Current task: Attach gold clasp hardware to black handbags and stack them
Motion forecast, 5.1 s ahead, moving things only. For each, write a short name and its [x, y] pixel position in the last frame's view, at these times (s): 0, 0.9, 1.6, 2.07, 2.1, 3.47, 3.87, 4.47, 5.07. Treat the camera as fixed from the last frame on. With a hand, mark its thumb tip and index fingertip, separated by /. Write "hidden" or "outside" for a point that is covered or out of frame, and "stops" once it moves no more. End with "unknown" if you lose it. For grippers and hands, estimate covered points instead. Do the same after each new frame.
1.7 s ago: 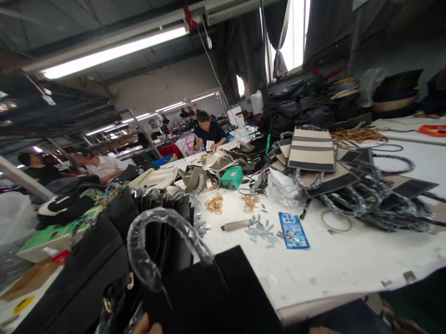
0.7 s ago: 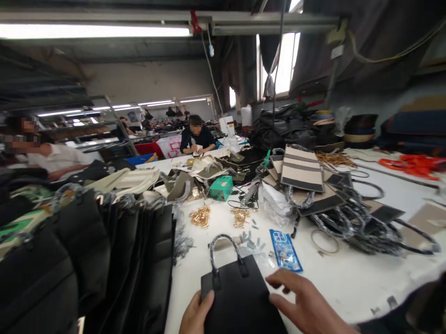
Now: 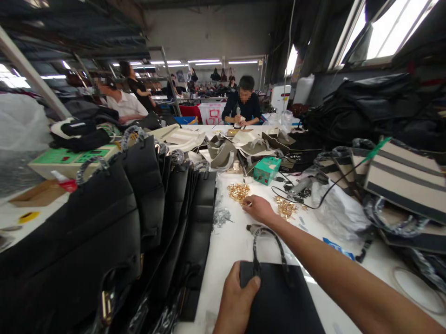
black handbag with plastic-wrapped handles: [276, 299] [280, 333] outside outside outside outside outside outside outside
gold clasp piece: [247, 202] [260, 245] [286, 288] [330, 290] [328, 296] outside outside hidden [299, 301]
left hand: [260, 283]/[256, 277] [259, 288]/[254, 276] [270, 317]/[262, 288] [271, 319]/[262, 289] [271, 321]/[262, 290] unknown
right hand: [245, 210]/[244, 207] [266, 251]/[262, 241] [289, 297]/[281, 278] [336, 300]/[326, 282] [333, 305]/[323, 286] outside outside unknown

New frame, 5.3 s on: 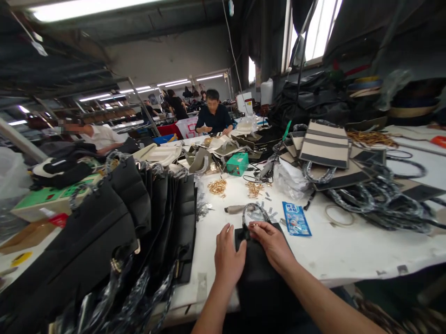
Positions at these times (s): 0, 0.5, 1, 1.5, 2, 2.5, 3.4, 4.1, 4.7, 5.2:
black handbag with plastic-wrapped handles: [262, 274] [262, 268] [260, 271] [258, 275] [246, 279] [240, 285] [241, 289] [241, 287] [244, 288] [246, 289]
gold clasp piece: [251, 225] [258, 224] [256, 228] [246, 236] [236, 244] [232, 247] stops
left hand: [245, 241]/[237, 228] [241, 234]/[242, 234] [236, 238]/[231, 235] [233, 240]/[236, 239] [220, 244]/[224, 241] [216, 247]/[223, 242] [219, 250]/[224, 245] [219, 251]/[226, 247] [221, 250]/[227, 246] [226, 250]/[229, 248]
right hand: [256, 228]/[253, 224] [262, 222]/[259, 221] [262, 224]/[258, 223] [249, 235]/[248, 234] [236, 246]/[238, 239] [234, 250]/[236, 240] [229, 253]/[229, 251] [231, 251]/[231, 250] [233, 252]/[233, 247] [233, 251]/[232, 253]

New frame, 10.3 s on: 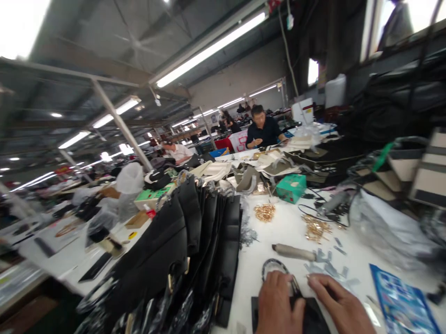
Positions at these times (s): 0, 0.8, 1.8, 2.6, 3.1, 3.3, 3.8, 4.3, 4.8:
black handbag with plastic-wrapped handles: [300, 320] [305, 333] hidden outside outside outside outside stops
gold clasp piece: hidden hidden [305, 303] [339, 326] [333, 327] [334, 330] [327, 330] [328, 327] [331, 330]
left hand: [303, 308]/[296, 286] [317, 325]/[303, 311] unknown
right hand: [313, 286]/[311, 287] [303, 291]/[302, 297] [313, 304]/[316, 317] [344, 333]/outside outside/[335, 333] outside outside outside outside

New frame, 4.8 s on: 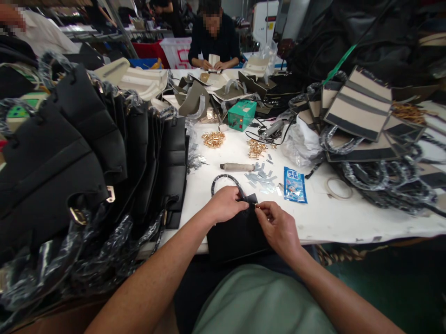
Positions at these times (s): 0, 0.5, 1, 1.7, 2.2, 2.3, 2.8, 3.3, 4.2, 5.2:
black handbag with plastic-wrapped handles: [238, 232] [238, 231] [237, 233] [237, 234] [238, 234] [238, 234] [238, 234] [241, 225] [247, 215] hidden
gold clasp piece: [256, 206] [257, 206] [256, 206] [251, 207] [248, 205] [248, 206] [248, 205] [250, 203] [243, 204] hidden
left hand: [248, 207]/[251, 202] [247, 208]/[250, 204] [247, 205]/[246, 203] [245, 206]/[247, 204] [245, 206]/[246, 204] [245, 206]/[245, 205] [244, 205]/[245, 204] [243, 200]/[245, 198] [234, 202]/[236, 200] [244, 193]/[242, 187]
right hand: [258, 210]/[257, 208] [259, 208]/[259, 209] [256, 210]/[257, 211] [254, 211]/[250, 207] [252, 209]/[249, 205] [252, 208]/[251, 206] [252, 209]/[248, 203] [260, 183]/[256, 180] [262, 157]/[258, 162] unknown

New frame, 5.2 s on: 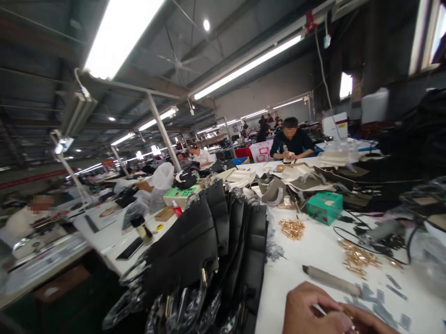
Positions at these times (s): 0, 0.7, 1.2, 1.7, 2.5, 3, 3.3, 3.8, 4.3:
small gold pin: hidden hidden hidden [355, 324] [360, 318] [366, 326] [369, 323] [376, 326] [376, 330]

